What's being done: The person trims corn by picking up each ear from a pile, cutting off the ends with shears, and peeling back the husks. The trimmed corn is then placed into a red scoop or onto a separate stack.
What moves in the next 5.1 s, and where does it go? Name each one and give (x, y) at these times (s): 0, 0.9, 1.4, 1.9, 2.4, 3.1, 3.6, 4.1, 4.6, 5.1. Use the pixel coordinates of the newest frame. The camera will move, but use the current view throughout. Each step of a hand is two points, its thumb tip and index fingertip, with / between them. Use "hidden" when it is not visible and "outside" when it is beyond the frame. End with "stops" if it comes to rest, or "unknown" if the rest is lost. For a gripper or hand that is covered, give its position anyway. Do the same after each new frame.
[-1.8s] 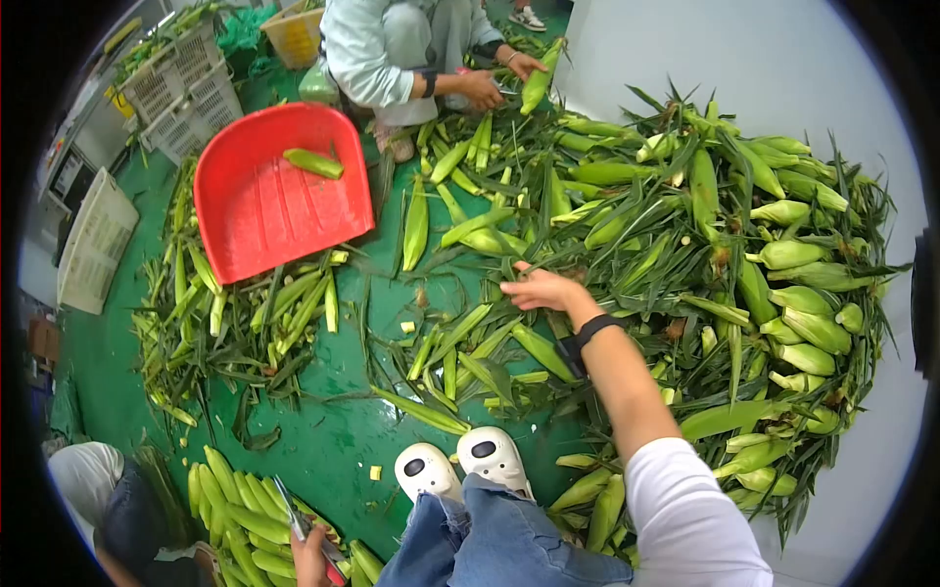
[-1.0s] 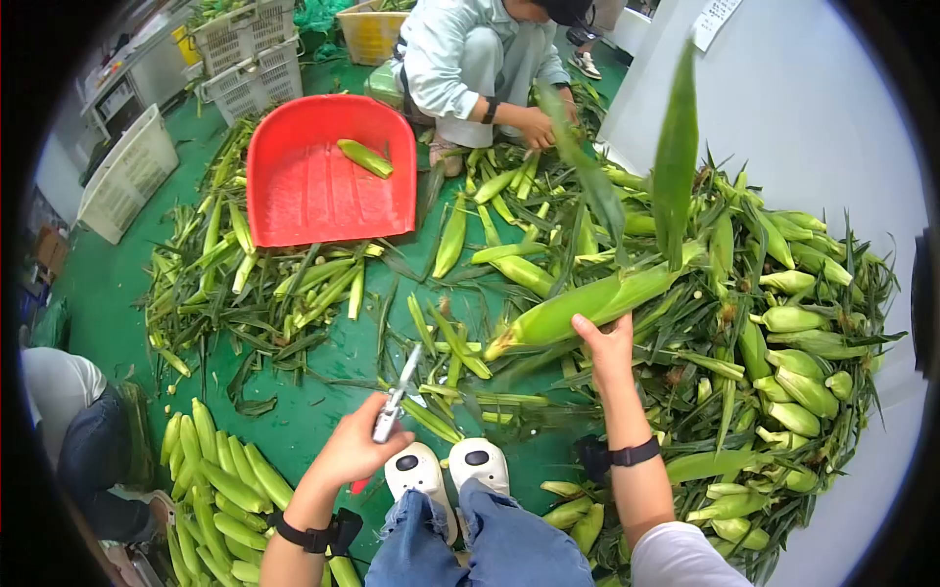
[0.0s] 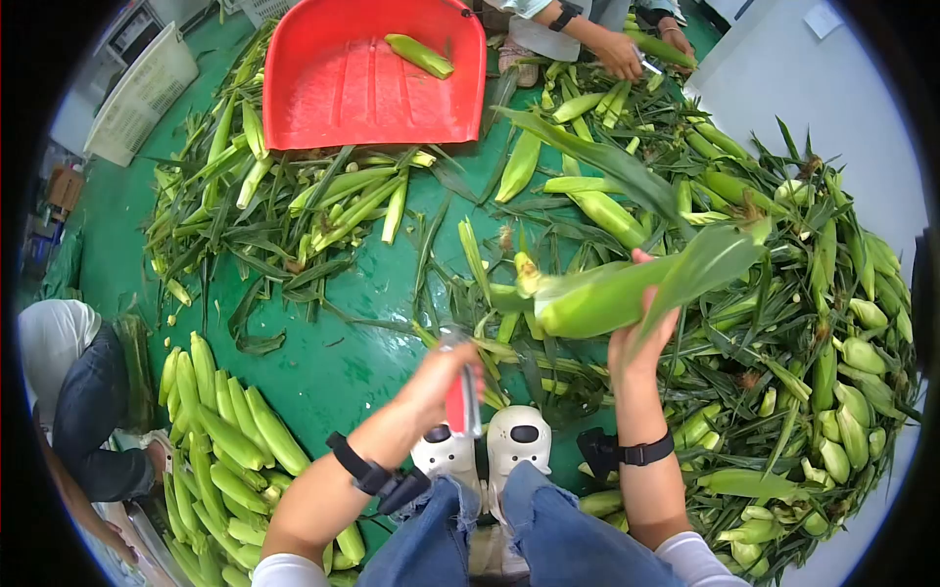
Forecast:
red-handled pruning shears: (461, 384) (376, 260) (472, 358) (454, 335) (432, 275) (456, 327) (445, 322) (435, 323) (262, 430) (333, 382)
green ear of corn: (617, 293) (586, 280) (526, 322) (552, 321) (536, 361) (510, 346) (502, 334) (510, 330) (278, 408) hidden
green ear of corn: (609, 217) (609, 217) (609, 217) (609, 217) (609, 217) (609, 217) (609, 217) (609, 217) (598, 204) (498, 333)
left hand: (479, 356)/(475, 346) (386, 276)/(360, 245) (475, 390)/(479, 320) (452, 365)/(461, 326) (452, 260)/(446, 241) (484, 341)/(468, 308) (465, 318)/(468, 292) (465, 313)/(455, 291) (289, 451)/(257, 425) (367, 417)/(325, 350)
right hand: (654, 280)/(661, 253) (610, 234)/(574, 222) (548, 358)/(545, 301) (546, 335)/(550, 285) (546, 317)/(516, 325) (496, 383)/(517, 329) (489, 385)/(512, 317) (491, 362)/(509, 306) (595, 218)/(603, 196) (558, 341)/(527, 297)

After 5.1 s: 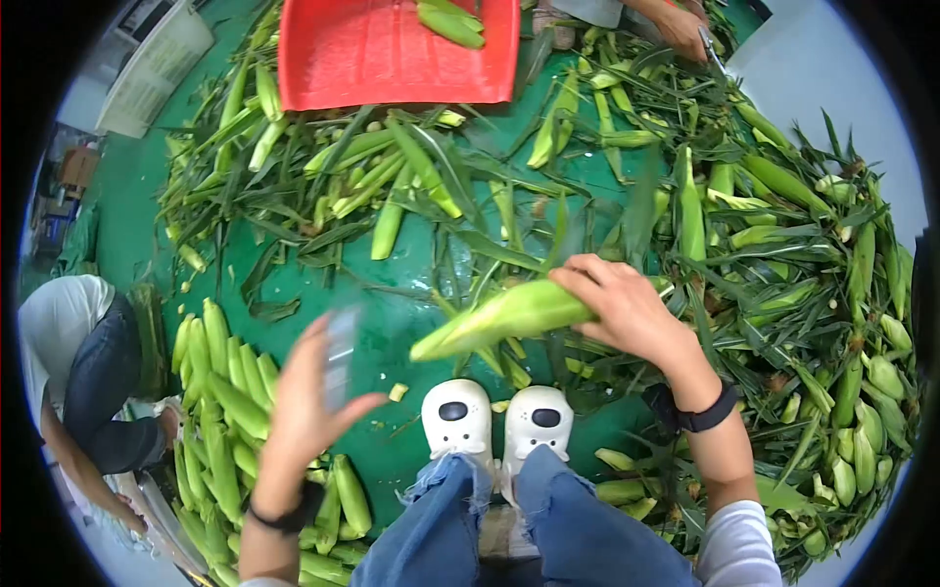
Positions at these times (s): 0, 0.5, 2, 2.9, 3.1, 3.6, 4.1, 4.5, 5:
red-handled pruning shears: (341, 360) (502, 322) (510, 302) (500, 257) (441, 269) (470, 313) (479, 323) (517, 274) (478, 279)
green ear of corn: (526, 311) (588, 277) (601, 266) (546, 293) (547, 299) (553, 301) (583, 305) (568, 304) (543, 313)
left hand: (377, 398)/(333, 325) (510, 364)/(498, 317) (528, 341)/(528, 293) (508, 285)/(494, 235) (454, 250)/(472, 227) (472, 346)/(488, 283) (483, 355)/(499, 300) (514, 298)/(510, 244) (513, 296)/(495, 261)
right hand: (590, 325)/(561, 274) (625, 258)/(601, 241) (635, 266)/(607, 238) (546, 316)/(560, 265) (553, 310)/(556, 280) (572, 346)/(577, 284) (595, 310)/(583, 283) (584, 307)/(563, 281) (531, 371)/(568, 313)

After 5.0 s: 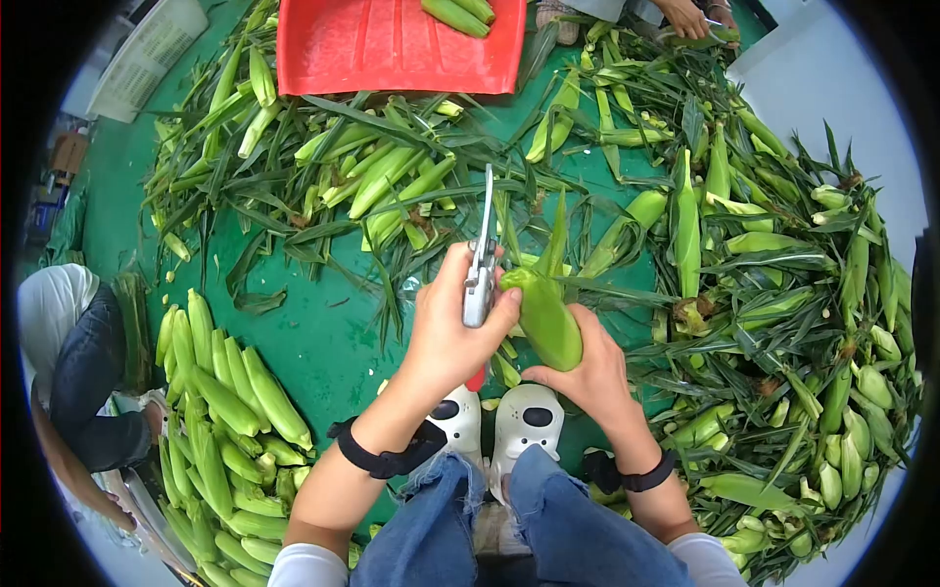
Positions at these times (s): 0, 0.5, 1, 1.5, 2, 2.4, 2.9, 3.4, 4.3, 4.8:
red-handled pruning shears: (479, 279) (479, 293) (387, 345) (227, 394) (482, 310) (491, 366) (492, 336) (467, 285) (511, 293) (479, 310)
green ear of corn: (545, 316) (549, 316) (429, 321) hidden hidden hidden hidden hidden hidden hidden
green ear of corn: (687, 235) (687, 235) (687, 235) (664, 214) (586, 281) (649, 260) (656, 271) (632, 306) (564, 324) (565, 308)
left hand: (516, 298)/(498, 260) (497, 308)/(509, 272) (439, 356)/(411, 299) (246, 418)/(214, 393) (498, 356)/(508, 298) (506, 403)/(517, 345) (520, 313)/(524, 314) (508, 294)/(491, 265) (523, 327)/(515, 274) (471, 335)/(479, 297)
right hand: (529, 373)/(567, 314) (540, 384)/(537, 307) (508, 355)/(502, 312) (662, 261)/(682, 234) (616, 307)/(612, 277) (662, 258)/(667, 243) (674, 266)/(670, 243) (657, 275)/(601, 255) (563, 349)/(572, 304) (584, 349)/(601, 294)

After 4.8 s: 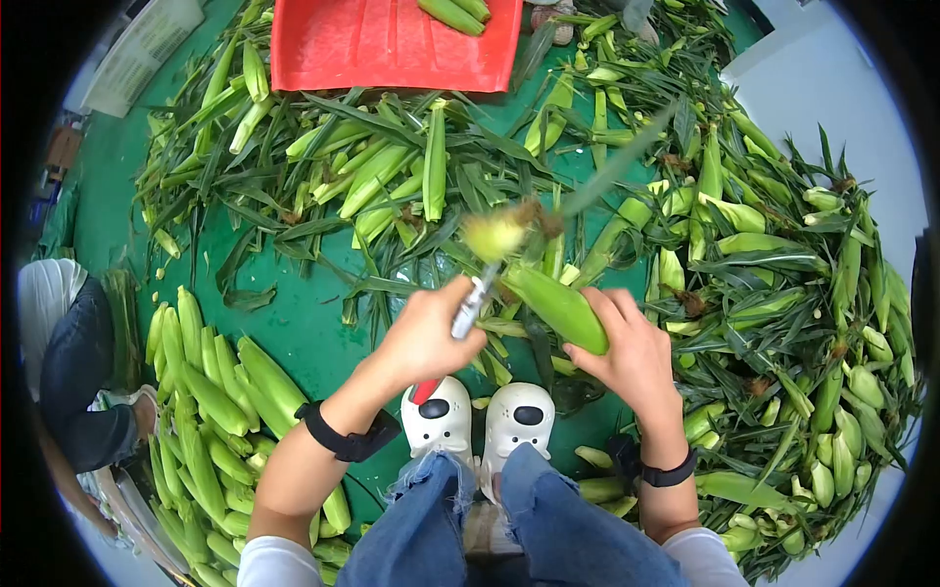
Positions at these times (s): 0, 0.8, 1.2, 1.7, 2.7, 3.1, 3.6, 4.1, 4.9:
red-handled pruning shears: (470, 308) (447, 284) (456, 300) (463, 302) (213, 443) (319, 336) (484, 306) (501, 352) (530, 334)
green ear of corn: (558, 307) (551, 331) (528, 342) (544, 318) (213, 401) (218, 415) (230, 443) stops
green ear of corn: (613, 239) (613, 239) (613, 239) (613, 239) (599, 232) (543, 322) (553, 286) (611, 290) (613, 282)
left hand: (462, 333)/(470, 295) (474, 303)/(469, 261) (481, 321)/(476, 285) (488, 306)/(495, 277) (232, 436)/(208, 439) (337, 349)/(358, 316) (499, 347)/(499, 286) (513, 381)/(523, 338) (538, 369)/(540, 312)
right hand: (576, 348)/(593, 293) (527, 372)/(559, 305) (515, 377)/(555, 322) (505, 370)/(536, 299) (598, 297)/(632, 264) (601, 323)/(588, 314) (600, 298)/(578, 262) (620, 292)/(626, 276) (622, 269)/(617, 255)

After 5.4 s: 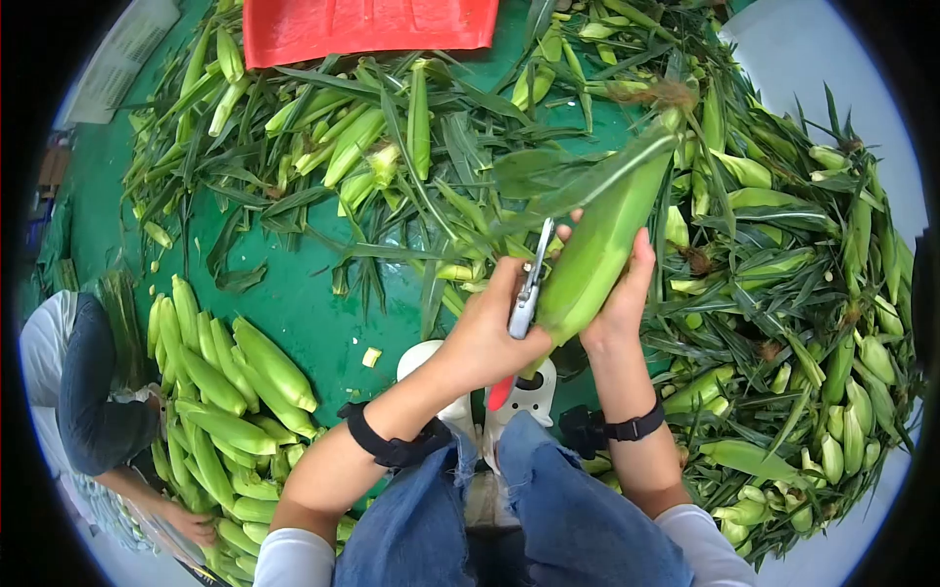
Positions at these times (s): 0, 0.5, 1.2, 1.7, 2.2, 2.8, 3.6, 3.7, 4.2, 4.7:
red-handled pruning shears: (526, 301) (508, 298) (449, 274) (495, 273) (454, 273) (464, 255) (427, 253) (421, 254) (426, 251) (436, 257)
green ear of corn: (605, 235) (586, 245) (583, 233) (547, 232) (525, 250) (525, 280) (495, 272) (493, 275) (501, 273) (505, 276)
left hand: (540, 330)/(534, 279) (522, 327)/(513, 277) (463, 312)/(438, 233) (503, 303)/(490, 215) (453, 305)/(466, 222) (497, 276)/(478, 227) (461, 262)/(451, 236) (454, 259)/(444, 232) (455, 244)/(448, 223) (488, 266)/(448, 226)
right hand: (648, 223)/(598, 206) (628, 217)/(585, 211) (603, 236)/(569, 225) (537, 280)/(570, 239) (550, 306)/(579, 252) (510, 327)/(542, 260) (509, 317)/(535, 251) (509, 318)/(529, 253) (497, 321)/(532, 252) (497, 315)/(541, 252)

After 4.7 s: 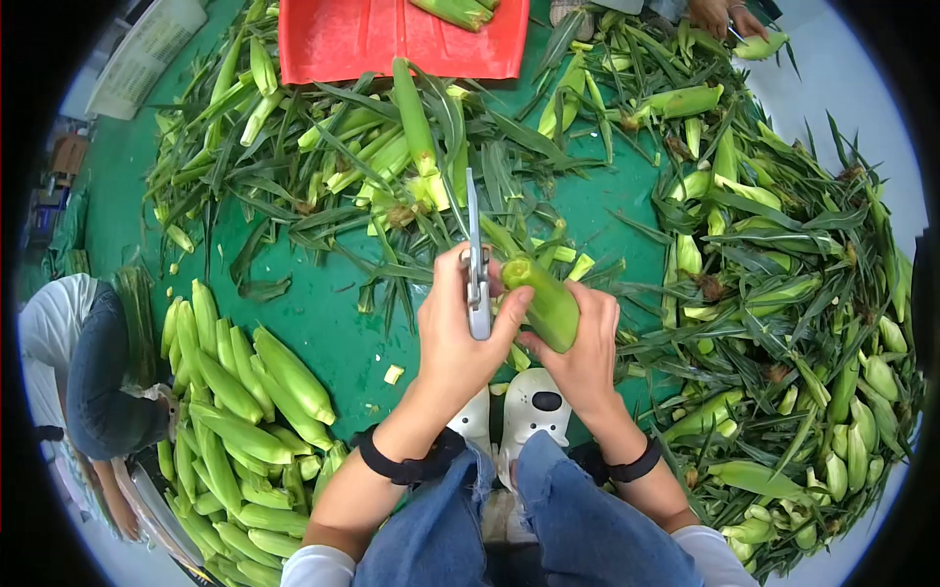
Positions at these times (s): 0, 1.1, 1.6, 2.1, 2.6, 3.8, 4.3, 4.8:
red-handled pruning shears: (477, 282) (485, 279) (354, 337) (203, 476) (274, 398) (513, 349) (529, 306) (520, 313)
green ear of corn: (543, 302) (560, 289) (388, 323) (198, 453) hidden hidden hidden hidden
green ear of corn: hidden hidden hidden hidden (560, 276) (675, 260) (630, 244) (605, 248)
left hand: (525, 292)/(490, 254) (522, 288)/(512, 250) (402, 347)/(377, 314) (223, 473)/(202, 480) (307, 411)/(272, 374) (545, 358)/(539, 346) (554, 349)/(544, 290) (540, 345)/(532, 296)
right hand: (525, 338)/(570, 280) (556, 335)/(549, 281) (583, 257)/(582, 235) (694, 268)/(709, 255) (564, 303)/(571, 248) (682, 262)/(671, 240) (603, 272)/(628, 248) (605, 277)/(600, 244)

